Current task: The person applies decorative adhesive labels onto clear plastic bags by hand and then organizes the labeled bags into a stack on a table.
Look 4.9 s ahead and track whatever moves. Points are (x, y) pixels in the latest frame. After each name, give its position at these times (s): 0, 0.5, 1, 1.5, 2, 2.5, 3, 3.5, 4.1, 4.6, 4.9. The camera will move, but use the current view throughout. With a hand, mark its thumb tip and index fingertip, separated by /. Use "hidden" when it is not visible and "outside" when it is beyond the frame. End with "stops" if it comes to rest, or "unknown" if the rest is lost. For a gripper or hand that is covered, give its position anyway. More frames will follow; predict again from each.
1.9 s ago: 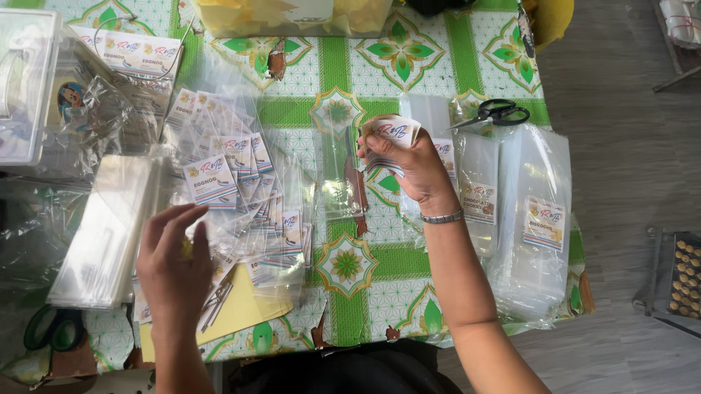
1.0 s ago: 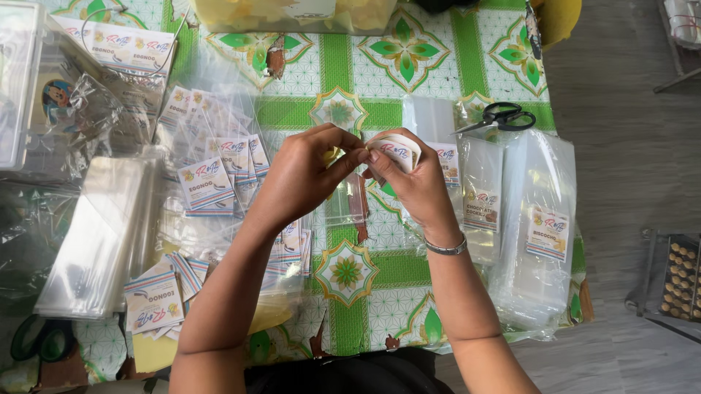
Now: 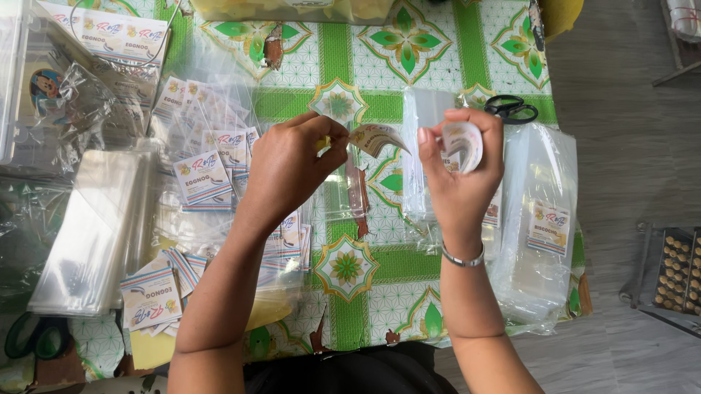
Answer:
small bunch of eggnog labels: (463, 144) (390, 152) (392, 158) (396, 156) (399, 158) (436, 132) (414, 133) (392, 176) (383, 178) (390, 152) (389, 159)
white eggnog sticker label: (377, 138) hidden hidden hidden hidden (360, 141) (374, 145) (324, 191) (324, 188) (338, 153) (341, 164)
wad of yellow backing paper: (323, 143) (345, 161) (353, 174) (344, 173) (353, 175) (281, 130) (280, 177) (280, 209) (280, 208) (298, 163) (309, 158)
left hand: (345, 148)/(341, 138) (358, 164)/(354, 152) (360, 176)/(351, 167) (356, 176)/(356, 163) (365, 174)/(353, 168) (246, 80)/(260, 87) (375, 172)/(352, 156) (307, 188)/(302, 190) (305, 184)/(301, 189) (323, 151)/(315, 146) (327, 160)/(319, 157)
right hand: (421, 130)/(449, 119) (364, 155)/(389, 114) (361, 161)/(397, 131) (363, 163)/(397, 127) (369, 164)/(396, 141) (409, 155)/(428, 111) (386, 146)/(410, 115) (378, 184)/(387, 165) (368, 180)/(381, 165) (368, 154)/(382, 142) (361, 160)/(382, 148)

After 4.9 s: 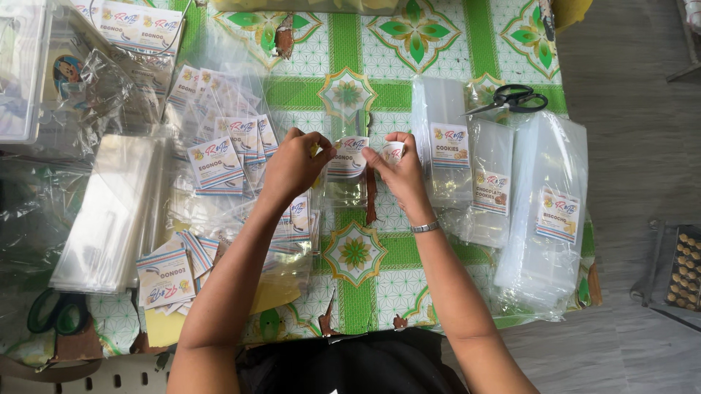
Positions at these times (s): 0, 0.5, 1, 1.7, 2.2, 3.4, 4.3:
small bunch of eggnog labels: (394, 152) (383, 155) (374, 162) (377, 161) (409, 148) (392, 162) (389, 160)
white eggnog sticker label: (347, 158) (347, 160) (348, 162) (346, 160) (355, 182) (205, 182) (205, 182)
clear plastic bag: (346, 160) (346, 160) (346, 160) (346, 162) (355, 175) (205, 177) (205, 177)
left hand: (334, 152)/(326, 150) (330, 156)/(323, 151) (332, 163)/(323, 155) (347, 198)/(335, 173) (354, 239)/(350, 207) (344, 243)/(346, 193) (348, 237)/(346, 197)
right hand: (367, 153)/(387, 141) (360, 160)/(385, 140) (359, 168)/(360, 144) (357, 166)/(367, 138) (392, 143)/(397, 132) (388, 152)/(381, 144) (383, 152)/(379, 147)

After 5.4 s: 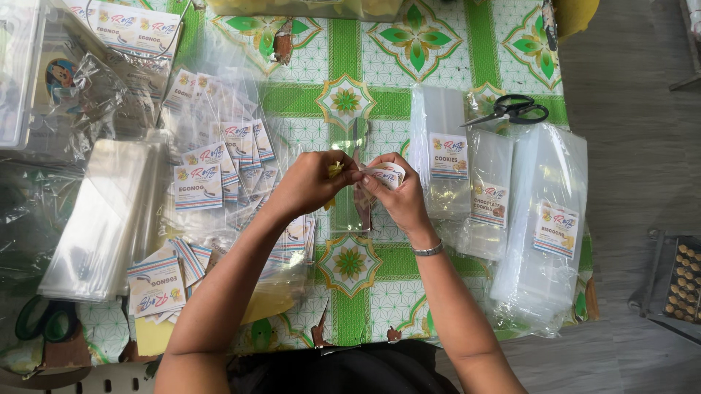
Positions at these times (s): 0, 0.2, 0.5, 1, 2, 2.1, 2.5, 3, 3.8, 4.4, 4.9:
small bunch of eggnog labels: (386, 175) (388, 173) (386, 176) (393, 174) (394, 177) (394, 178) (392, 179) (388, 183) (417, 167) (400, 169) (384, 178)
white eggnog sticker label: hidden hidden hidden (363, 189) (380, 180) (380, 180) (378, 181) (363, 174) (372, 146) (353, 162) (347, 176)
wad of yellow backing paper: (334, 172) (334, 174) (344, 181) (339, 172) (339, 179) (341, 180) (345, 179) (336, 168) (260, 157) (314, 166) (308, 170)
left hand: (360, 179)/(351, 174) (357, 179)/(354, 173) (354, 186)/(350, 178) (352, 180)/(343, 171) (358, 181)/(353, 173) (358, 182)/(353, 176) (356, 187)/(351, 178) (351, 172)/(342, 165) (250, 100)/(249, 100) (335, 170)/(326, 167) (327, 181)/(321, 176)
right hand: (365, 179)/(370, 168) (366, 177)/(371, 166) (363, 180)/(374, 169) (366, 176)/(378, 164) (368, 178)/(372, 167) (367, 179)/(371, 168) (364, 180)/(372, 170) (362, 178)/(384, 158) (397, 165)/(412, 153) (372, 171)/(392, 155) (359, 187)/(381, 169)

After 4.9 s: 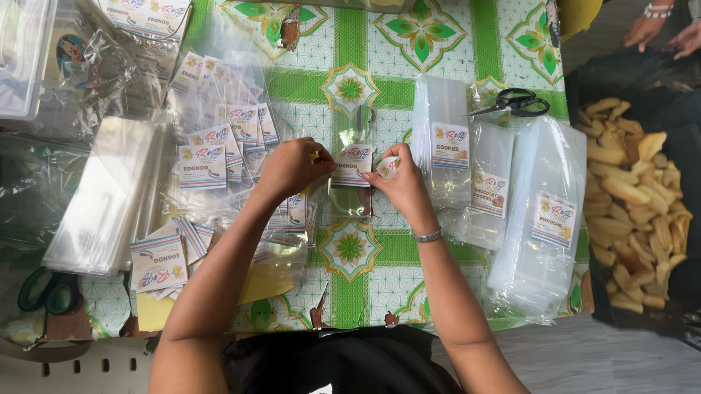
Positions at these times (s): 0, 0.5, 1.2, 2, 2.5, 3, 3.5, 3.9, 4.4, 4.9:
small bunch of eggnog labels: (389, 167) (381, 171) (377, 174) (399, 159) (404, 161) (393, 161) hidden hidden hidden hidden
white eggnog sticker label: (352, 165) (350, 171) (350, 171) (348, 177) (291, 177) (224, 177) stops
clear plastic bag: (350, 167) (350, 167) (350, 167) (353, 168) (277, 139) (224, 173) stops
wad of yellow backing paper: (314, 156) (319, 162) hidden hidden (200, 201) (285, 175) (342, 158) (342, 160) (345, 159) (351, 163)
left hand: (333, 168)/(327, 163) (333, 175)/(326, 172) (342, 183)/(324, 165) (341, 223)/(339, 216) (228, 167)/(221, 167) (307, 183)/(305, 175) (362, 173)/(359, 164) (370, 166)/(357, 159) (360, 165)/(358, 160) (363, 169)/(358, 162)
right hand: (364, 175)/(387, 159) (362, 182)/(381, 164) (361, 185)/(360, 162) (380, 159)/(386, 138) (395, 153)/(390, 141) (382, 158)/(378, 146) (367, 172)/(368, 162) (371, 162)/(367, 157) stops

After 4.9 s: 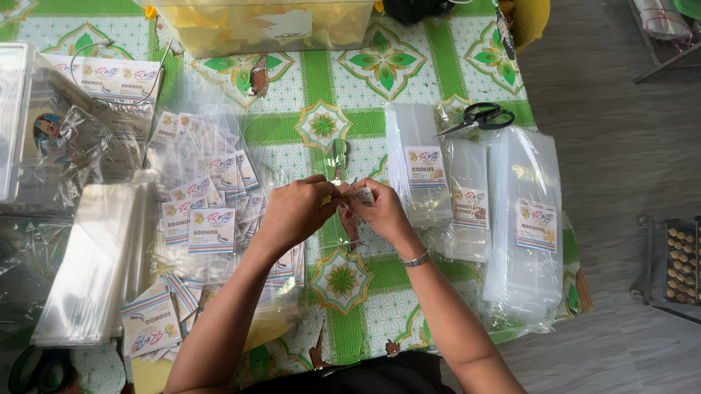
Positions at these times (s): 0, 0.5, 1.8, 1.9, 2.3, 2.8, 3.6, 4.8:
white eggnog sticker label: (359, 196) (359, 198) (345, 176) (344, 172) (356, 185) (344, 173) (331, 198) (331, 197)
wad of yellow backing paper: (326, 200) (329, 199) (307, 185) (276, 167) (276, 184) hidden hidden hidden
left hand: (339, 205)/(334, 198) (341, 204)/(331, 195) (298, 167)/(304, 164) (252, 152)/(253, 148) (316, 189)/(296, 179) (328, 185)/(317, 187) (314, 207)/(305, 208) (339, 225)/(311, 207)
right hand: (346, 199)/(344, 193) (345, 200)/(342, 193) (358, 186)/(360, 185) (363, 186)/(363, 185) (372, 184)/(370, 186) (357, 189)/(356, 179) (345, 200)/(357, 201) (345, 209)/(353, 175)

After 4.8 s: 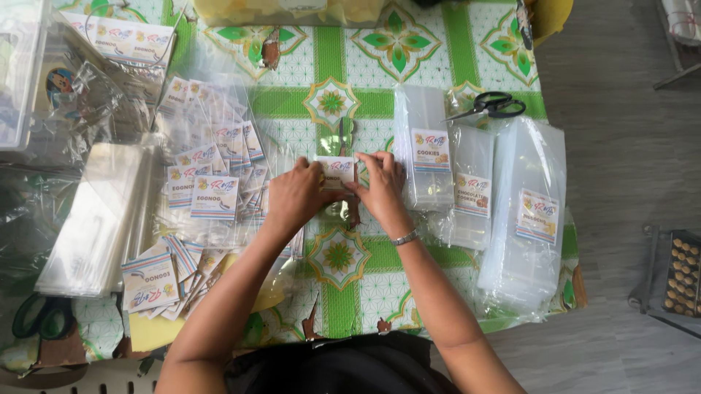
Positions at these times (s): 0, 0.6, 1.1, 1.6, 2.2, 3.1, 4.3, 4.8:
white eggnog sticker label: (335, 173) (343, 171) (345, 163) (348, 160) (343, 160) hidden hidden hidden
clear plastic bag: (336, 177) (345, 170) (350, 163) (355, 164) (344, 164) hidden hidden hidden
pile of labeled plastic bags: (218, 164) (218, 164) (218, 164) (218, 164) (218, 164) (224, 178) (306, 193) (313, 198)
left hand: (341, 200)/(315, 181) outside outside (349, 73)/(335, 62) (331, 172)/(320, 157) (220, 176)/(181, 159) (305, 151)/(294, 127) (329, 164)/(295, 151)
right hand: (348, 187)/(359, 154) (333, 180)/(363, 154) (337, 176)/(364, 147) (337, 170)/(369, 142) (354, 166)/(351, 163) (341, 185)/(336, 176) (336, 166)/(334, 162) (339, 173)/(345, 155)

